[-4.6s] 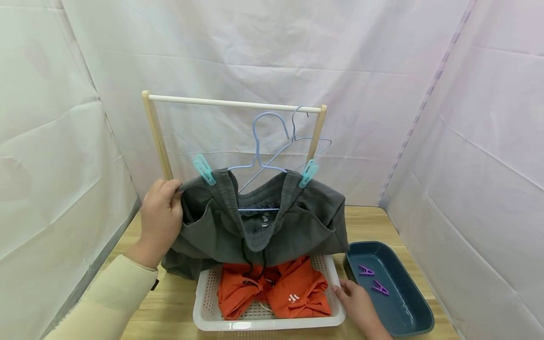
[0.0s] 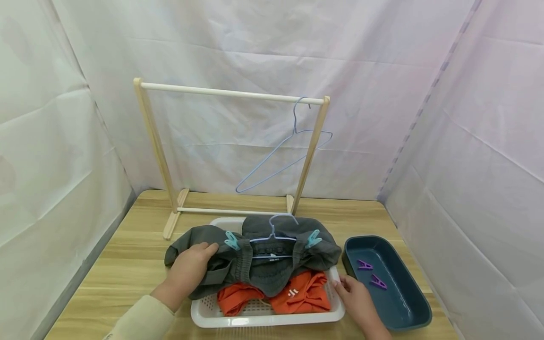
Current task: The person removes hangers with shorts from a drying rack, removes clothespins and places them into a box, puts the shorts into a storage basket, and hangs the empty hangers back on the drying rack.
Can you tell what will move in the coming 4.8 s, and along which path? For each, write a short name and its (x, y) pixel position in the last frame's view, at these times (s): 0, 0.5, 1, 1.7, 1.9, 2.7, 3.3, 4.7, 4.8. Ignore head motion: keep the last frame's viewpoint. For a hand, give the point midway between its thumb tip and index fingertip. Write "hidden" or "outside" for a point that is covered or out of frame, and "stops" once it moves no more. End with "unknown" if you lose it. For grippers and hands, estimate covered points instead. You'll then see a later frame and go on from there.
right hand: (335, 282) (335, 282) (340, 272) (329, 250) (326, 247) (320, 242) (316, 235) (318, 241) (318, 240)

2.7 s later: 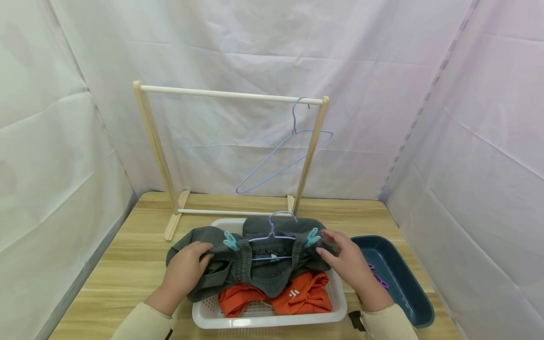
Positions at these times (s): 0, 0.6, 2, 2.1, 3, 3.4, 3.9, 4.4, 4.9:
turquoise clothespin: (312, 237) (312, 238) (313, 242) (313, 242) (317, 238) (319, 235) (322, 233) (329, 232) (339, 230)
right hand: (320, 242) (316, 235) (318, 241) (319, 241) (323, 238) (326, 235) (328, 233) (333, 233) (341, 231)

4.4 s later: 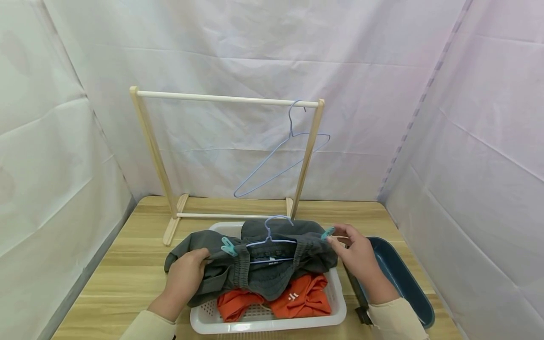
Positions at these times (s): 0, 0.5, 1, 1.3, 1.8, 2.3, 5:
turquoise clothespin: (327, 233) (337, 231) (349, 233) (356, 236) (362, 245) (365, 257) hidden
right hand: (330, 234) (339, 232) (350, 235) (356, 238) (362, 250) (365, 261) unknown

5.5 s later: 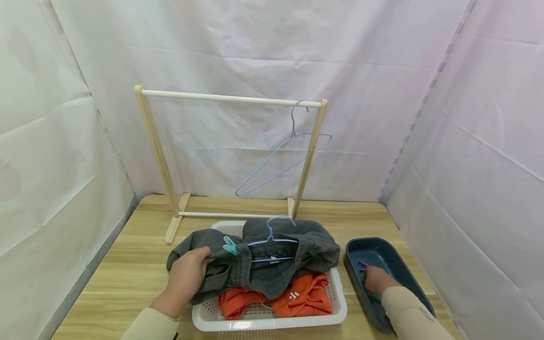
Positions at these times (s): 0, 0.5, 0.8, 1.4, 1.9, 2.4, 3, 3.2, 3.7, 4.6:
dark gray shorts: (257, 260) (256, 260) (257, 260) (256, 261) (256, 260) (257, 260) (256, 260) (255, 260) (252, 261) (243, 268)

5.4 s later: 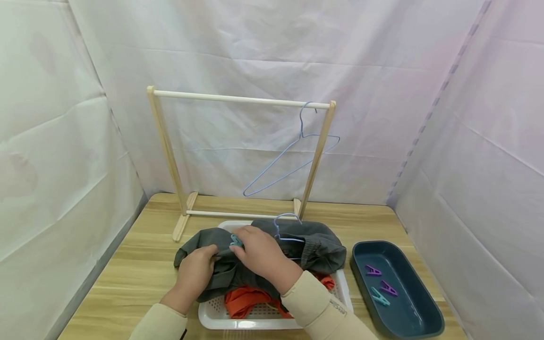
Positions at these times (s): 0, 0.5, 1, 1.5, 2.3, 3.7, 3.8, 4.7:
dark gray shorts: (246, 269) (246, 269) (246, 269) (246, 269) (245, 267) (253, 264) (254, 264) (260, 260)
turquoise clothespin: (235, 242) (235, 242) (235, 244) (237, 248) (235, 246) (254, 244) (256, 245) (276, 256)
right hand: (230, 242) (230, 243) (230, 246) (231, 244) (231, 240) (248, 245) (249, 247) (270, 260)

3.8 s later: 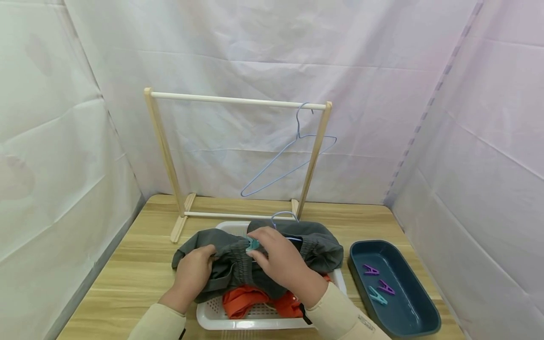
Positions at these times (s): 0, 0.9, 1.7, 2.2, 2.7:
turquoise clothespin: (253, 245) (273, 255) (311, 254) (335, 252) (357, 250)
right hand: (247, 247) (268, 259) (308, 258) (330, 252) (354, 249)

